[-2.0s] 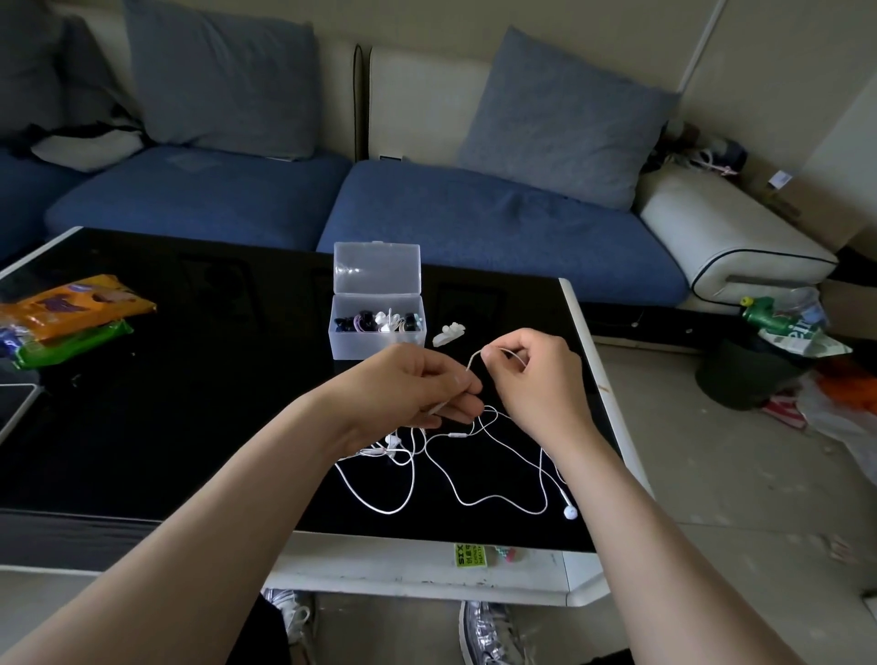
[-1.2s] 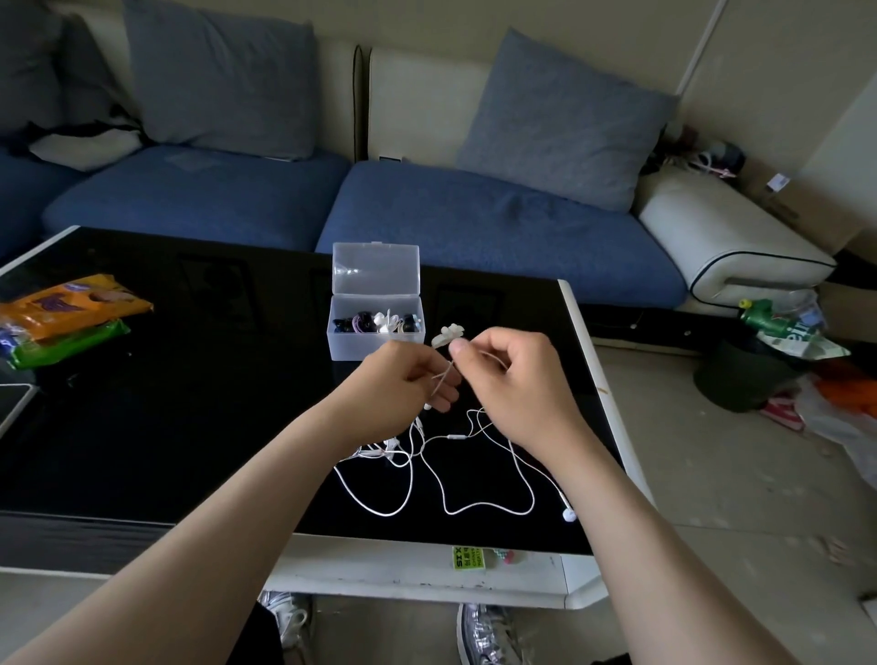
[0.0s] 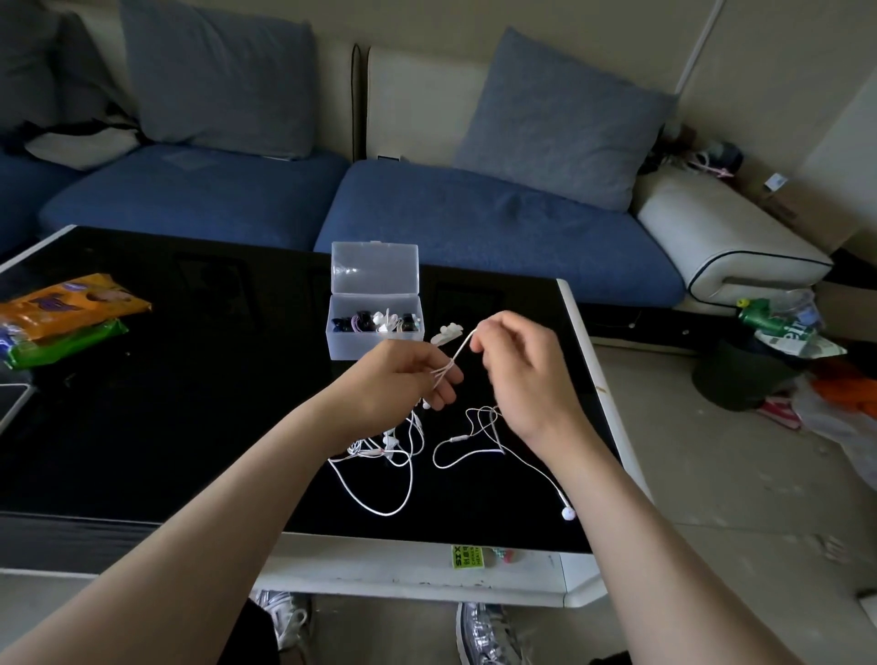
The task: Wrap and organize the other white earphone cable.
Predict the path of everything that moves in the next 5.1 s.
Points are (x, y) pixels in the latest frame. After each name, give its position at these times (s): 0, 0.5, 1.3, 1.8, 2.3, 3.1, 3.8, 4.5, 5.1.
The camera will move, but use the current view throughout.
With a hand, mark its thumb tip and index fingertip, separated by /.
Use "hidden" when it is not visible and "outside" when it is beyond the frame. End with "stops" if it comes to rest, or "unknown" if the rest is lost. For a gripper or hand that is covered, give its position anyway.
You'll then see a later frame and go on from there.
white wired earphones: (477, 418) (447, 358) (454, 357) (415, 353) (448, 361) (439, 375) (400, 346) (436, 359) (429, 380)
left hand: (421, 380)/(450, 385) (439, 345)/(462, 343) (440, 350)/(469, 363) (409, 335)/(430, 339) (441, 356)/(466, 368) (423, 372)/(437, 399) (392, 324)/(412, 335) (429, 350)/(466, 360) (417, 370)/(442, 398)
right hand: (482, 327)/(475, 355) (450, 373)/(438, 401) (482, 341)/(472, 369) (420, 395)/(409, 428) (482, 332)/(465, 353) (464, 369)/(456, 388) (425, 406)/(410, 428) (471, 350)/(464, 362) (447, 361)/(450, 384)

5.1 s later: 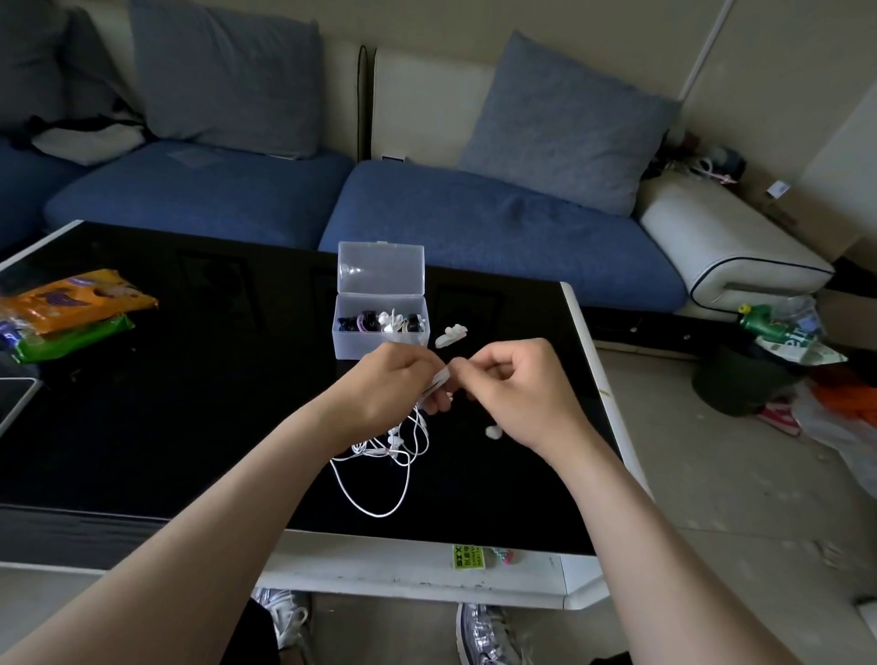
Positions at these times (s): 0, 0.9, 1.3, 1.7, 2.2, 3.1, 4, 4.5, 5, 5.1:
white wired earphones: (438, 380) (427, 356) (422, 349) (424, 349) (414, 339) (405, 351) (407, 357) (400, 352) (404, 323) (406, 326)
white silicone cable tie: (425, 393) (425, 393) (425, 393) (425, 393) (425, 393) (425, 393) (425, 393) (420, 384) (427, 361) (434, 366)
left hand: (427, 370)/(451, 398) (423, 306)/(428, 346) (413, 306)/(426, 340) (418, 307)/(430, 336) (403, 310)/(410, 332) (403, 327)/(407, 344) (411, 336)/(411, 347) (400, 327)/(411, 340) (398, 299)/(397, 311) (399, 297)/(398, 312)
right hand: (456, 362)/(459, 384) (437, 348)/(425, 353) (432, 343)/(425, 351) (438, 328)/(432, 338) (430, 354)/(432, 347) (413, 364)/(403, 359) (474, 350)/(458, 340) (430, 403)/(428, 383) (444, 390)/(446, 400) (445, 380)/(443, 389)

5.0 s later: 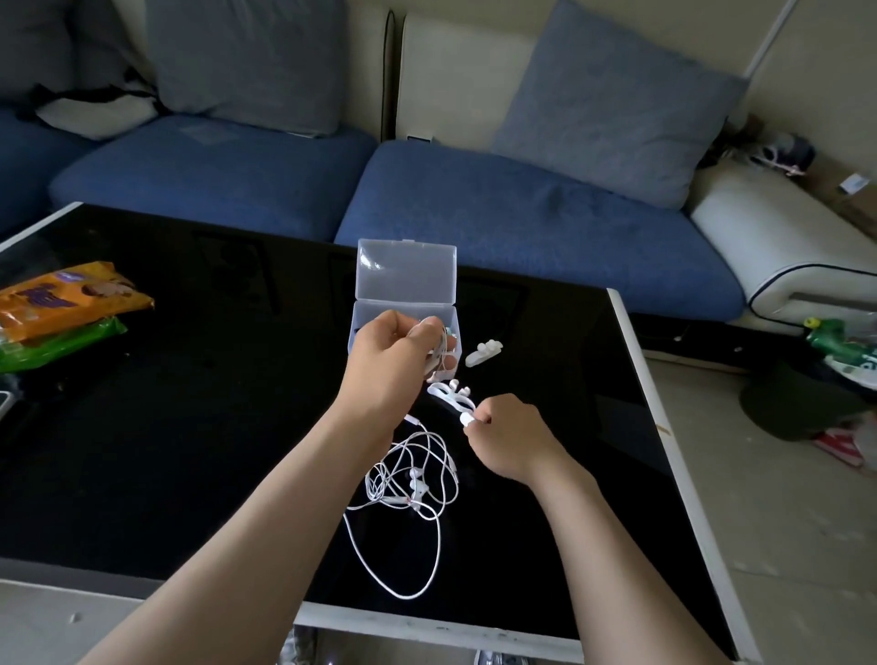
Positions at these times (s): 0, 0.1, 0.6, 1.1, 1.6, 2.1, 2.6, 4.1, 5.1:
white wired earphones: (437, 355) (439, 359) (455, 360) (462, 365) (459, 363) (454, 363) (460, 349) (468, 327) (438, 331)
white silicone cable tie: (469, 417) (479, 431) (509, 355) (514, 353) (501, 358) (502, 359) (502, 363) (494, 337) (461, 352)
left hand: (431, 324)/(429, 340) (432, 322)/(430, 341) (450, 316)/(453, 336) (460, 333)/(473, 341) (463, 329)/(461, 344) (456, 329)/(462, 339) (479, 320)/(482, 345) (487, 318)/(509, 346) (467, 315)/(449, 327)
right hand: (479, 429)/(481, 442) (481, 421)/(479, 431) (522, 357)/(505, 339) (502, 368)/(509, 330) (501, 365)/(492, 331) (484, 378)/(481, 337) (476, 354)/(480, 336) (489, 344)/(501, 312) (462, 376)/(457, 357)

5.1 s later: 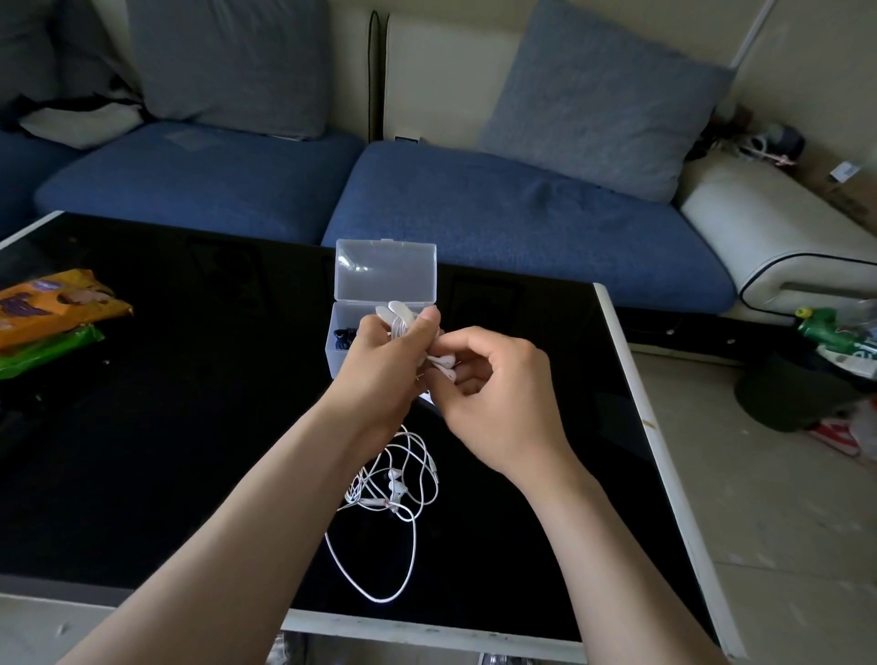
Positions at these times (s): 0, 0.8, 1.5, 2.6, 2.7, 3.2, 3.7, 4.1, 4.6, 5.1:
white wired earphones: (407, 329) (449, 376) (464, 376) (440, 356) (437, 356) (421, 333) (385, 317) (360, 318) (350, 336) (350, 336)
white silicone cable tie: (428, 350) (464, 346) (477, 358) (460, 347) (457, 346) (439, 341) (405, 309) (371, 307) (360, 337) (360, 337)
left hand: (436, 312)/(421, 325) (452, 357)/(481, 369) (492, 371)/(496, 400) (471, 352)/(455, 381) (474, 353)/(456, 375) (435, 322)/(432, 336) (328, 319)/(358, 313) (314, 405)/(324, 384) (313, 427)/(339, 416) (349, 447)/(377, 442)
right hand: (431, 374)/(425, 355) (468, 347)/(466, 327) (488, 325)/(488, 335) (480, 347)/(466, 339) (477, 350)/(462, 337) (412, 360)/(408, 330) (384, 320)/(385, 308) (360, 315)/(365, 320) (375, 335)/(365, 326) (425, 452)/(416, 449)

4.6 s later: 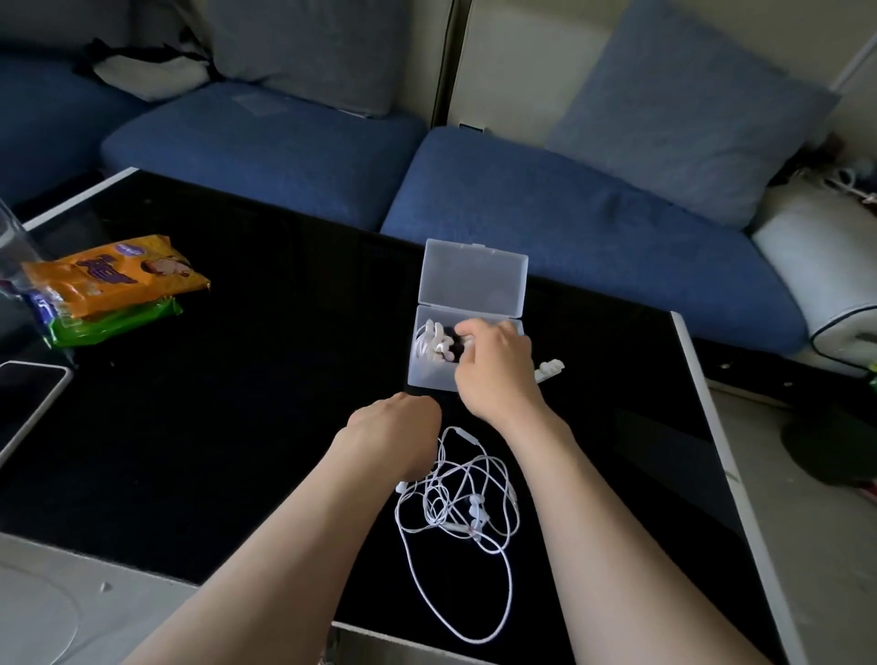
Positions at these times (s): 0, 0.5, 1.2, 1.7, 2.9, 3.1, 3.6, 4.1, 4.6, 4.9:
tangled bunch of white earphones: (459, 503) (459, 503) (477, 480) (475, 404) (444, 458) (445, 453) (442, 455) (455, 441) (463, 424) (469, 462)
left hand: (402, 441)/(423, 430) (440, 469)/(462, 464) (451, 442)/(456, 448) (444, 380)/(466, 357) (429, 435)/(454, 414) (429, 442)/(453, 424) (417, 435)/(433, 416) (405, 444)/(419, 404) (395, 428)/(405, 407) (422, 438)/(443, 431)
right hand: (472, 351)/(457, 338) (514, 484)/(501, 477) (550, 426)/(516, 430) (636, 382)/(619, 406) (613, 513)/(611, 488) (561, 495)/(525, 453) (510, 496)/(506, 501) (536, 443)/(529, 459) (675, 410)/(657, 396) (651, 390)/(613, 395)

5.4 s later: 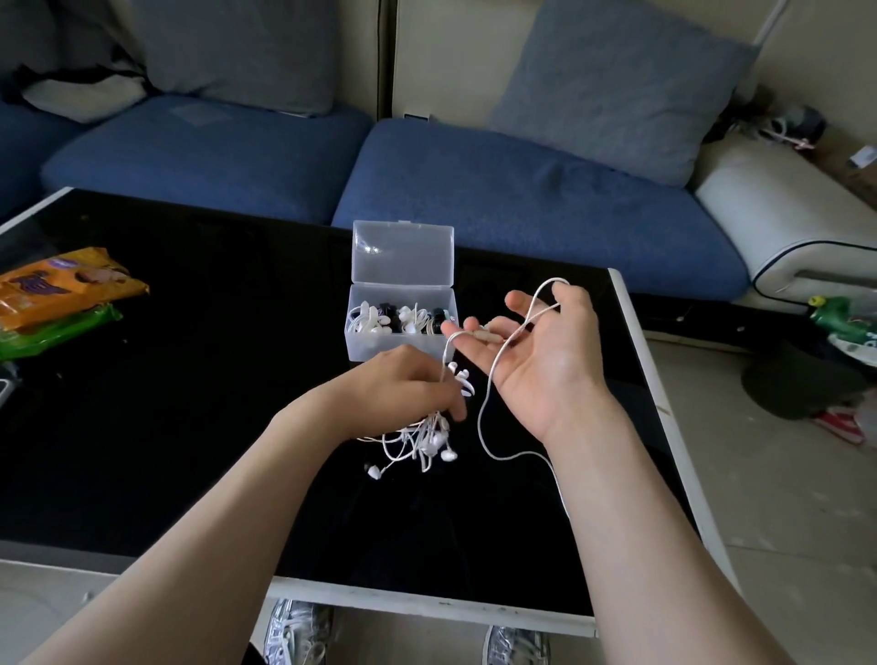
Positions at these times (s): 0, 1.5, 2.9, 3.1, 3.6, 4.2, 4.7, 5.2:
tangled bunch of white earphones: (426, 436) (428, 369) (422, 405) (423, 400) (442, 391) (429, 383) (427, 379) (432, 388)
left hand: (450, 396)/(470, 415) (423, 362)/(411, 360) (362, 294)/(404, 326) (377, 291)/(408, 324) (425, 344)/(434, 346) (405, 328)/(409, 383) (407, 370)/(384, 371) (410, 382)/(371, 426)
right hand: (544, 282)/(500, 298) (492, 319)/(479, 327) (441, 362)/(440, 370) (436, 355)/(429, 367) (447, 328)/(447, 342) (501, 294)/(491, 310) (470, 350)/(468, 349) (506, 363)/(482, 343)

